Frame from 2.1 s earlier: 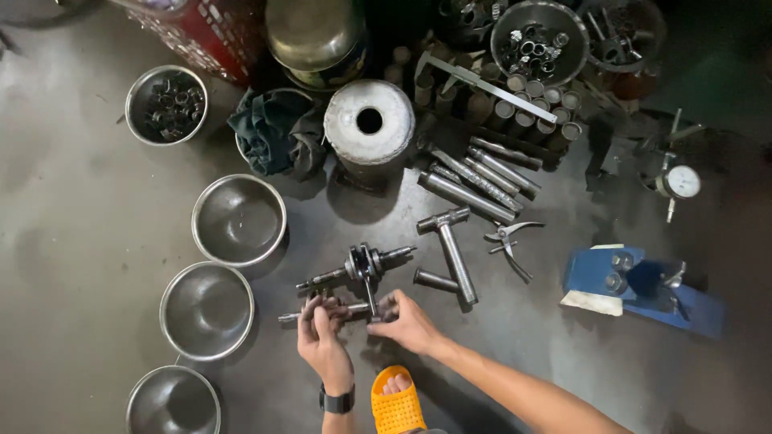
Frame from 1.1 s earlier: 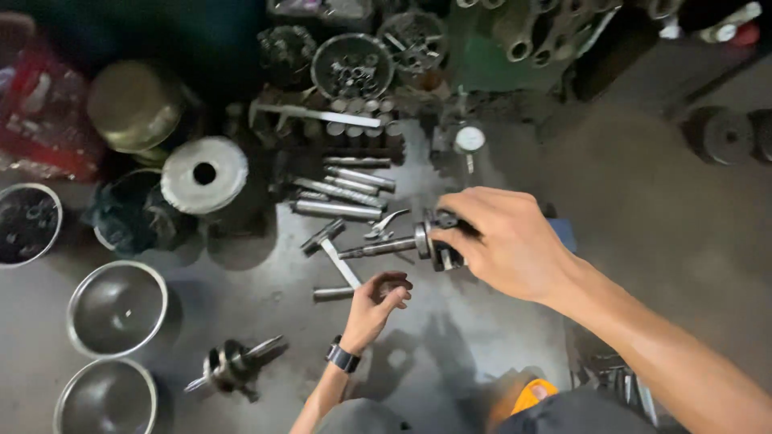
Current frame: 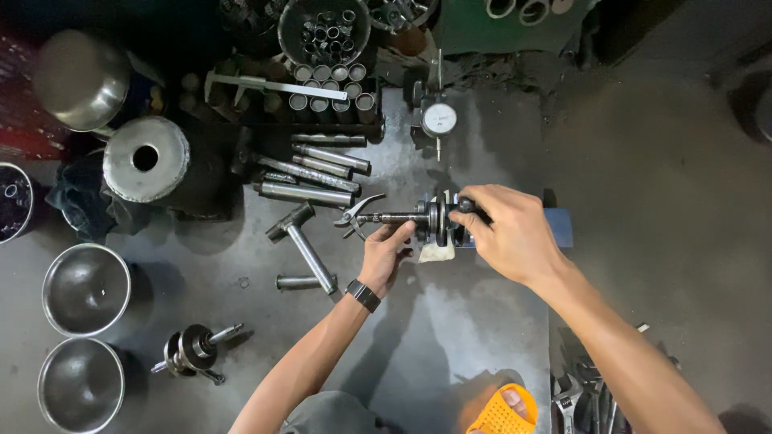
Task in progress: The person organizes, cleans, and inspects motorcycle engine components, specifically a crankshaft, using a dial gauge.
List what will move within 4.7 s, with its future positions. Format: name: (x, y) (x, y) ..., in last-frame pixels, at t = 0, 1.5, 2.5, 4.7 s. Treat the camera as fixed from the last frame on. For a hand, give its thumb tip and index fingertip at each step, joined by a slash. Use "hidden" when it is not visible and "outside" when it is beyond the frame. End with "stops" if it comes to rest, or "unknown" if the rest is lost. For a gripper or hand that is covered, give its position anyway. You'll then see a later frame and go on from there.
dark long-shafted crankshaft with connecting rod: (444, 218) (451, 222) (449, 223) (368, 258)
left hand: (410, 227)/(411, 224) (429, 257)/(420, 234) (407, 256)/(399, 237) (349, 286)/(330, 252)

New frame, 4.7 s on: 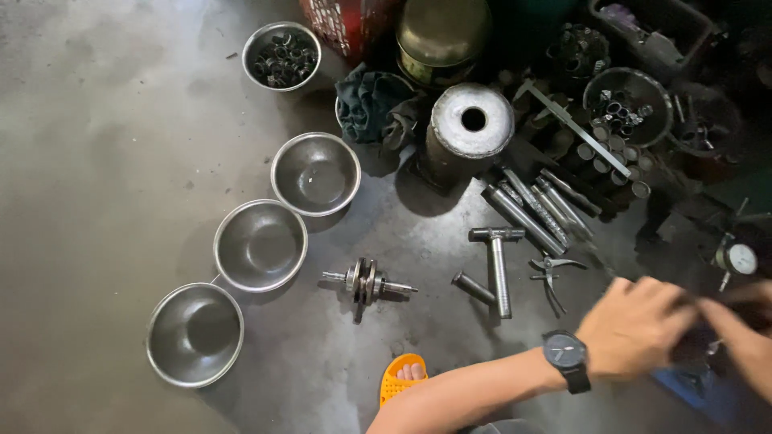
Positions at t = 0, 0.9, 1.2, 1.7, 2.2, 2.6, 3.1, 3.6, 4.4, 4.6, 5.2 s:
dark long-shafted crankshaft with connecting rod: (692, 338) (334, 187) (323, 168) (333, 168) (329, 175) stops
silver crankshaft with bearing and connecting rod: (364, 282) (364, 282) (364, 282) (364, 282) (364, 282) (367, 281) (526, 294) (747, 345) (677, 340) (673, 336) (654, 332)
left hand: (675, 351)/(686, 315) (346, 176)/(339, 171) (324, 155)/(315, 153) (311, 182)/(302, 178) (302, 210)/(297, 206) (304, 211)/(298, 205) (384, 318)/(383, 312) (612, 333)/(608, 321) (643, 324)/(627, 332) (641, 321)/(626, 327) (646, 336)/(624, 319)

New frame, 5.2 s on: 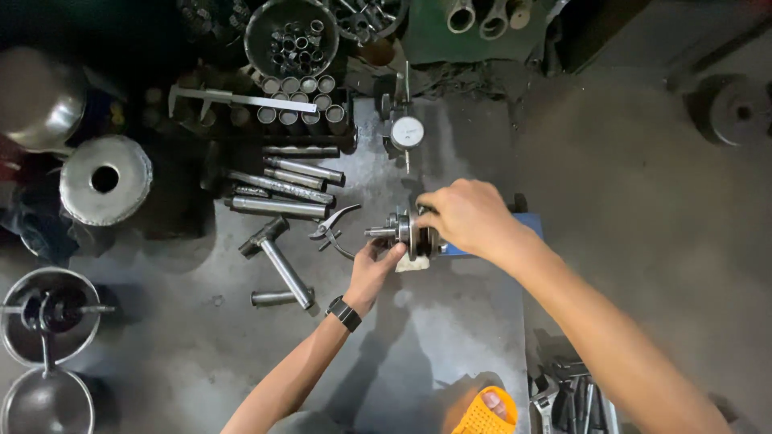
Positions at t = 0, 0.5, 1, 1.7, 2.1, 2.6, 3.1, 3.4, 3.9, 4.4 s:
silver crankshaft with bearing and connecting rod: (419, 234) (422, 234) (423, 237) (420, 233) (427, 237) (409, 265) (258, 364) (266, 359) (297, 356) (312, 350)
left hand: (403, 248)/(398, 237) (403, 252)/(397, 238) (401, 269)/(395, 248) (386, 280)/(386, 265) (375, 293)/(376, 277) (359, 321)/(361, 298) outside/(218, 294) outside/(119, 334) outside/(183, 336) outside/(211, 331)
right hand: (420, 215)/(424, 199) (424, 220)/(428, 203) (428, 224)/(436, 203) (429, 226)/(438, 207) (426, 219)/(435, 203) (415, 269)/(420, 250) (352, 347)/(366, 331) (433, 298)/(436, 287) (438, 285)/(440, 280) (459, 282)/(461, 274)

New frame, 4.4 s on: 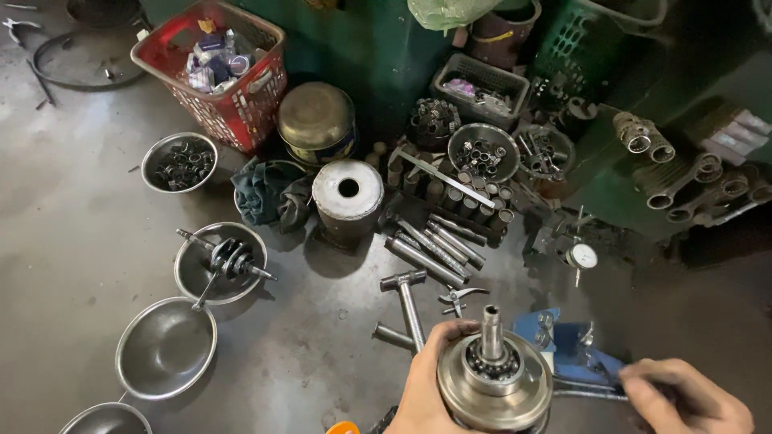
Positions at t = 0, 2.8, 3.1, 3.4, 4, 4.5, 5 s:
silver crankshaft with bearing and connecting rod: (495, 381) (522, 404) (512, 401) (510, 390) (508, 387) (516, 391) (504, 399)
left hand: (501, 428)/(474, 324) outside/(496, 355) outside/(494, 347) outside/(490, 338) outside/(486, 333) outside/(492, 338) (473, 427)/(497, 357)

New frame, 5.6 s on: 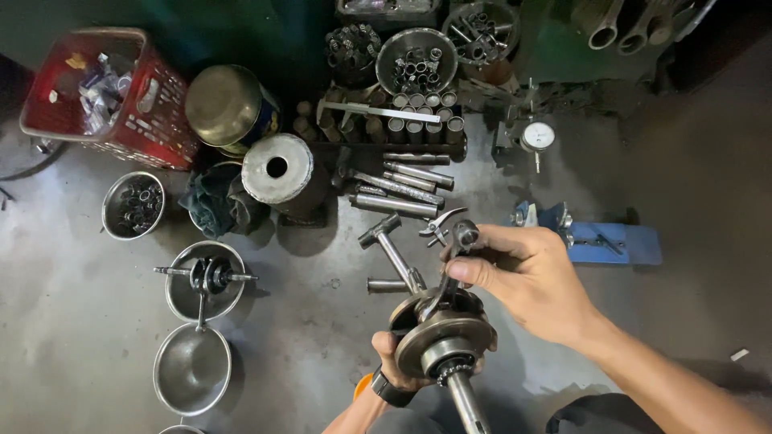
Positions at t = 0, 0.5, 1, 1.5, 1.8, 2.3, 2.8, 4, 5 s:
silver crankshaft with bearing and connecting rod: (442, 336) (446, 345) (448, 356) (449, 344) (450, 334) (450, 339) (444, 330) (443, 316) (488, 358)
left hand: (400, 342)/(458, 303) (403, 355)/(464, 312) (419, 373)/(478, 307) (420, 363)/(468, 298) (417, 355)/(463, 292) (421, 358)/(467, 293) (414, 364)/(454, 285) (438, 353)/(432, 272) (490, 403)/(493, 324)
right hand: (453, 269)/(451, 261) (460, 323)/(465, 302) (467, 371)/(463, 344) (468, 336)/(465, 312) (467, 308)/(471, 282) (462, 294)/(470, 278) (466, 285)/(474, 276) (468, 255)/(478, 261) (446, 315)/(445, 295)

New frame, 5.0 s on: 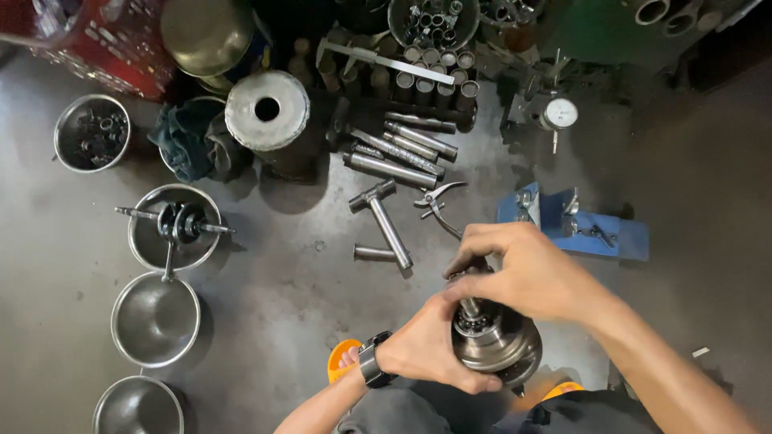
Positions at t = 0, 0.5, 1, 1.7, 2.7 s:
silver crankshaft with bearing and connecting rod: (493, 339) (494, 351) (488, 327) (537, 328) hidden
left hand: (490, 384)/(498, 304) (486, 402)/(498, 314) (477, 383)/(492, 291) (440, 409)/(435, 277) unknown
right hand: (456, 291)/(455, 270) (470, 286)/(464, 278) (470, 242)/(458, 244) unknown

